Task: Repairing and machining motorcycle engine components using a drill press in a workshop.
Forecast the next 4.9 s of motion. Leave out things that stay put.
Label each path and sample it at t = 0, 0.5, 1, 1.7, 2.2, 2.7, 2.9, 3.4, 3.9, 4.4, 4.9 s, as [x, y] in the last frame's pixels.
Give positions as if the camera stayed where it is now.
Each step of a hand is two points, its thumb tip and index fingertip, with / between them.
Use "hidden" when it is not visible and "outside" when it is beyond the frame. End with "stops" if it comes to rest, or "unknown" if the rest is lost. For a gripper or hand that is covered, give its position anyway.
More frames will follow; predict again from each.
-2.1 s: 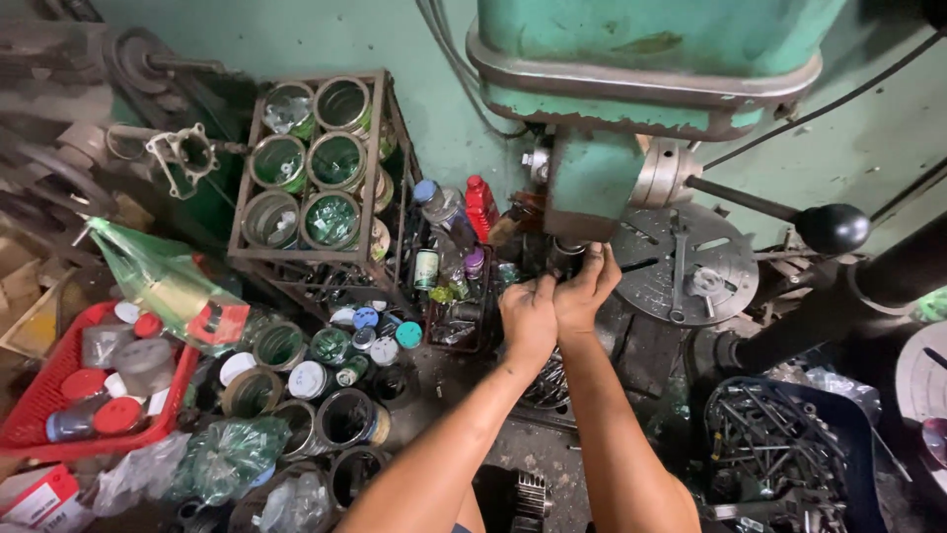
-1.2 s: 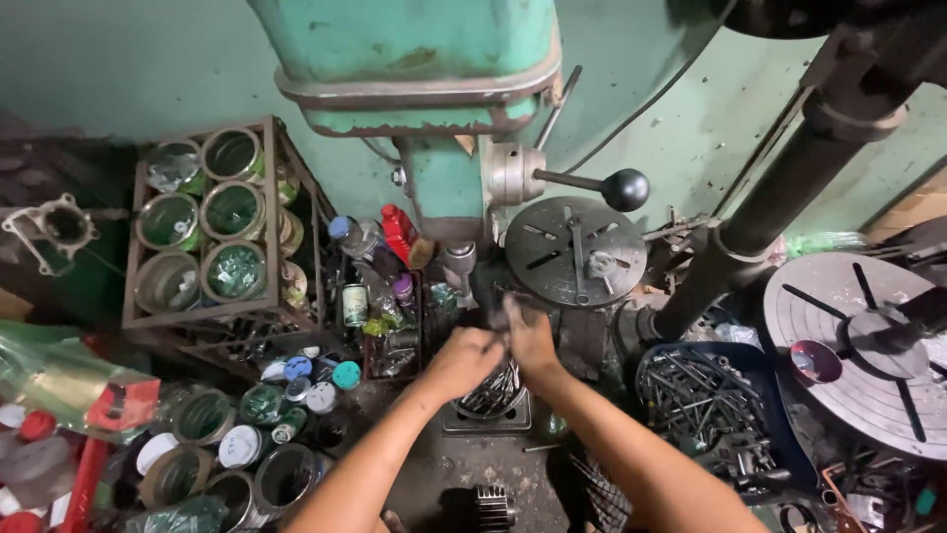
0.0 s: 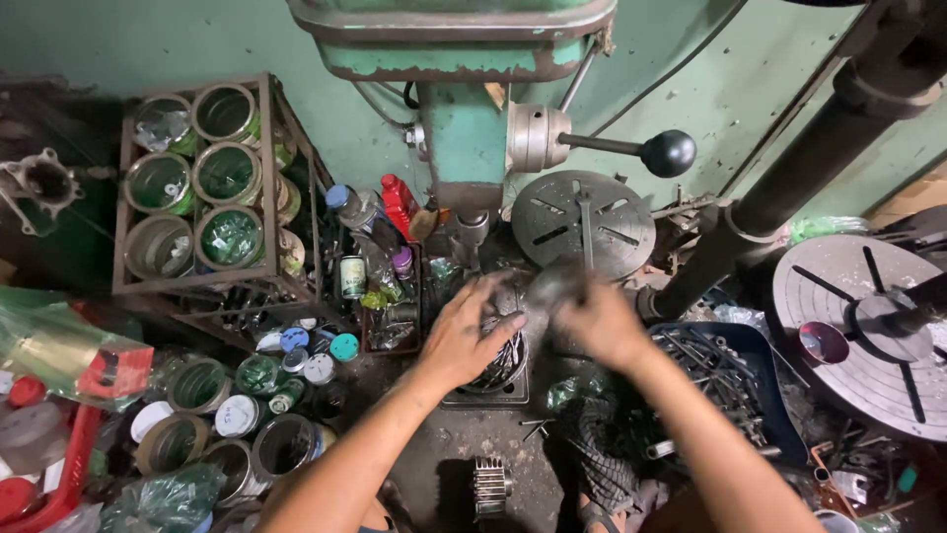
small silver metal engine part: [553, 289] [479, 328] [432, 317] [449, 328] [452, 286] [455, 282] [455, 284] [452, 280] [451, 277] stops
left hand: [525, 321]/[505, 286] [499, 315]/[483, 325] [451, 309]/[458, 323] [456, 289]/[459, 297] [474, 299]/[464, 280] [476, 284]/[469, 269] [473, 287]/[469, 271] [473, 282]/[468, 270] [473, 282]/[466, 264] [478, 276]/[466, 253] [474, 266]/[471, 261]
right hand: [550, 308]/[558, 261] [491, 363]/[492, 366] [502, 369]/[501, 361] [509, 294]/[514, 303] [467, 257]/[474, 241] [466, 251]/[480, 208] [471, 267]/[480, 235] [479, 279]/[480, 263] [479, 275]/[482, 262] [476, 269]/[478, 259] [480, 261]/[479, 251]

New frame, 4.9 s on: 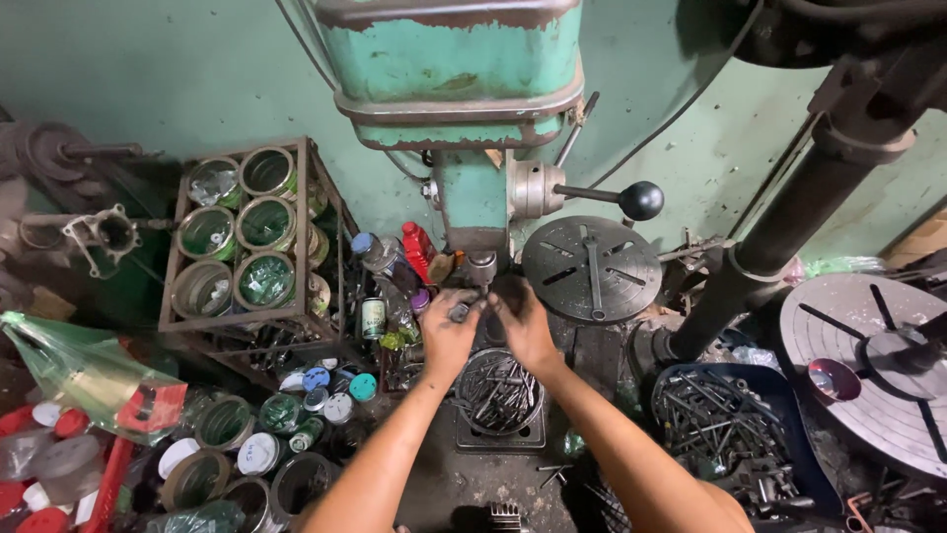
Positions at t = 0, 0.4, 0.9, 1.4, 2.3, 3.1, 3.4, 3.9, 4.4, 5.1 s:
small silver metal engine part: [463, 309] [435, 296] [452, 305] [467, 313] [491, 349] [501, 332] [495, 327] [490, 318] [483, 304] [491, 307]
left hand: [484, 306]/[481, 301] [453, 290]/[445, 285] [413, 153]/[416, 169] [474, 329]/[462, 311] [462, 311]/[492, 312] [477, 325]/[487, 310] [475, 324]/[491, 309] [477, 320]/[493, 301] [480, 324]/[476, 286] [482, 313]/[483, 307]
right hand: [490, 301]/[490, 292] [479, 303]/[478, 296] [474, 303]/[480, 294] [481, 303]/[482, 294] [474, 370]/[496, 333] [491, 352]/[508, 324] [480, 344]/[496, 321] [481, 335]/[495, 311] [480, 317]/[487, 301] [466, 316]/[512, 302]

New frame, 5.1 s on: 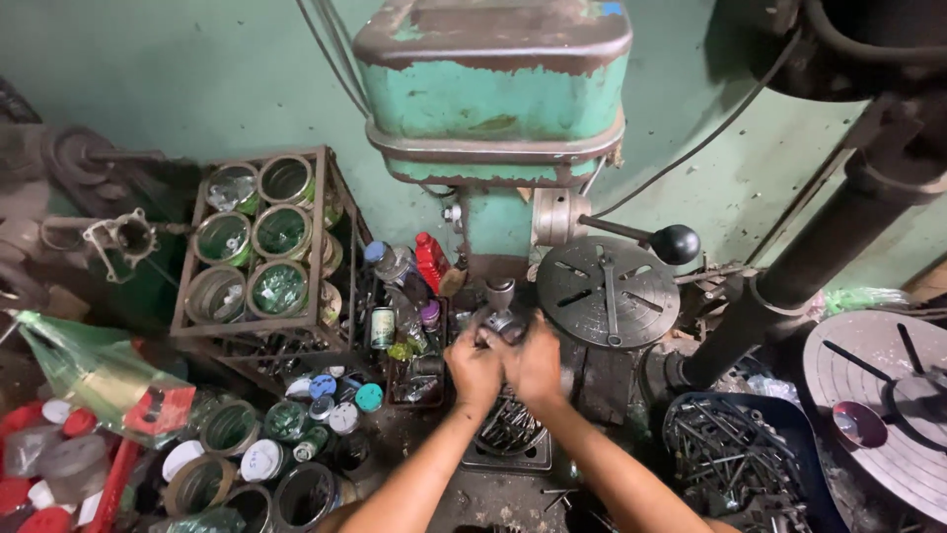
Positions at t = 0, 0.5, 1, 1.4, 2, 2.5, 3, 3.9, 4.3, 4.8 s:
left hand: [493, 331]/[494, 325] [509, 340]/[494, 313] [500, 339]/[493, 304] [500, 345]/[490, 318] [498, 345]/[490, 305] [497, 334]/[499, 327] [505, 346]/[496, 314] [501, 342]/[491, 313] [497, 347]/[491, 329] [504, 342]/[494, 310]
right hand: [476, 334]/[523, 320] [495, 334]/[500, 316] [515, 313]/[506, 301] [500, 330]/[508, 316] [493, 338]/[502, 314] [487, 344]/[516, 330] [496, 335]/[506, 314] [513, 315]/[515, 314] [485, 335]/[500, 312] [508, 327]/[513, 307]

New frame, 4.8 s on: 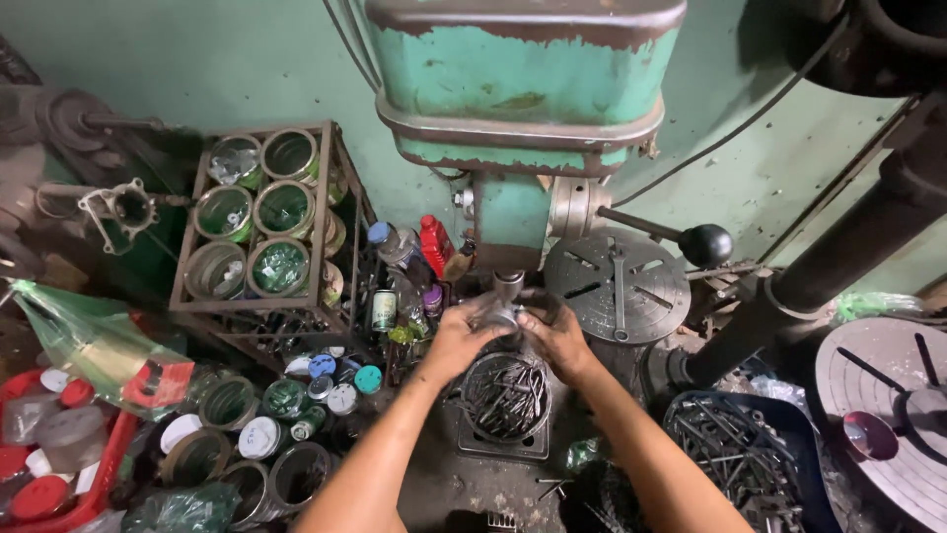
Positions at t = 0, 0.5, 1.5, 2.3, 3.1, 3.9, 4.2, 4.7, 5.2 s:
small silver metal engine part: [503, 318] [506, 314] [505, 314] [504, 316] [509, 314] [516, 351] [513, 341] [503, 335] [503, 328]
left hand: [510, 332]/[502, 299] [512, 335]/[499, 309] [507, 335]/[502, 315] [521, 333]/[508, 303] [516, 336]/[495, 288] [498, 343]/[511, 317] [506, 361]/[505, 313] [509, 362]/[507, 317] [501, 342]/[503, 305]
right hand: [515, 318]/[521, 297] [491, 324]/[513, 303] [492, 330]/[516, 304] [519, 308]/[519, 295] [510, 321]/[513, 293] [519, 330]/[521, 355] [521, 325]/[517, 351] [508, 319]/[500, 342] [520, 303]/[505, 334]

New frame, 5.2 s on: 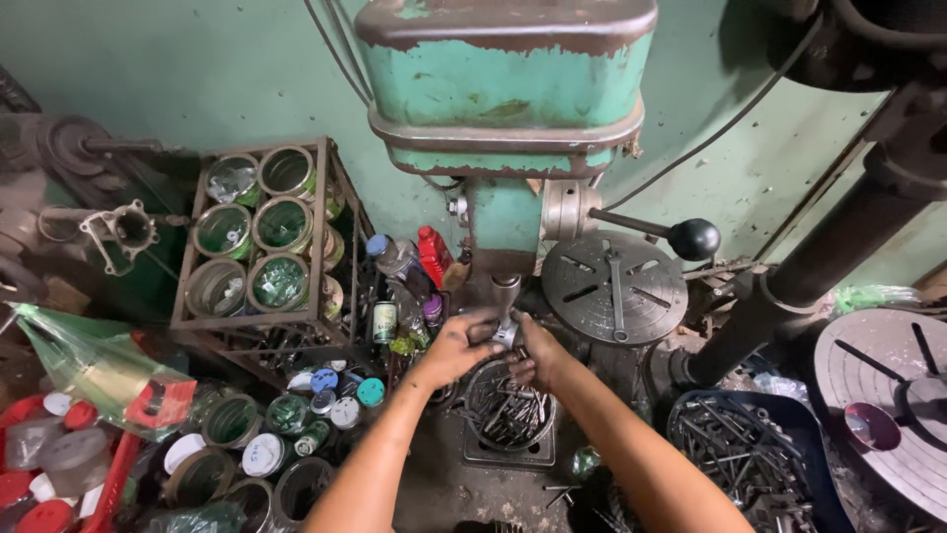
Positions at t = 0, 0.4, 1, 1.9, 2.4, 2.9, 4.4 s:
left hand: [501, 349]/[503, 311] [507, 342]/[501, 311] [499, 337]/[492, 300] [498, 338]/[484, 305] [507, 331]/[498, 307] [515, 342]/[483, 293] [524, 336]/[506, 311]
right hand: [519, 309]/[505, 341] [504, 325]/[513, 316] [518, 313]/[511, 300] [498, 327]/[510, 301] [495, 329]/[520, 312] [497, 330]/[505, 312] [509, 323]/[518, 305]

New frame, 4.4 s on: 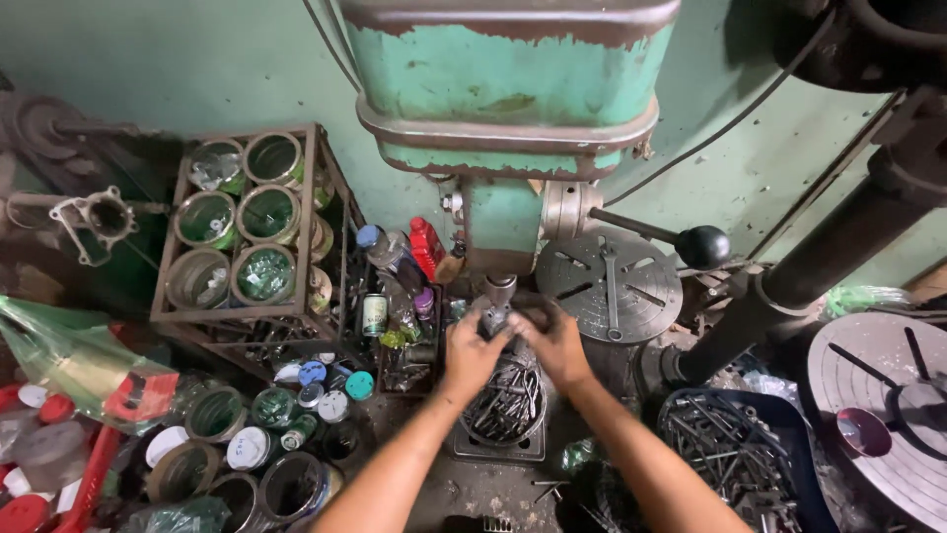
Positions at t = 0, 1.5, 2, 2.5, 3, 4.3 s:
small silver metal engine part: [496, 318] [496, 322] [497, 317] [498, 321] [500, 313] [478, 373]
left hand: [517, 335]/[499, 309] [499, 347]/[484, 318] [510, 336]/[494, 304] [508, 346]/[481, 302] [492, 330]/[486, 302] [485, 401]/[490, 359]
right hand: [503, 322]/[512, 302] [490, 328]/[502, 297] [508, 317]/[513, 295] [489, 332]/[503, 302] [519, 299]/[509, 282] [524, 365]/[515, 388]

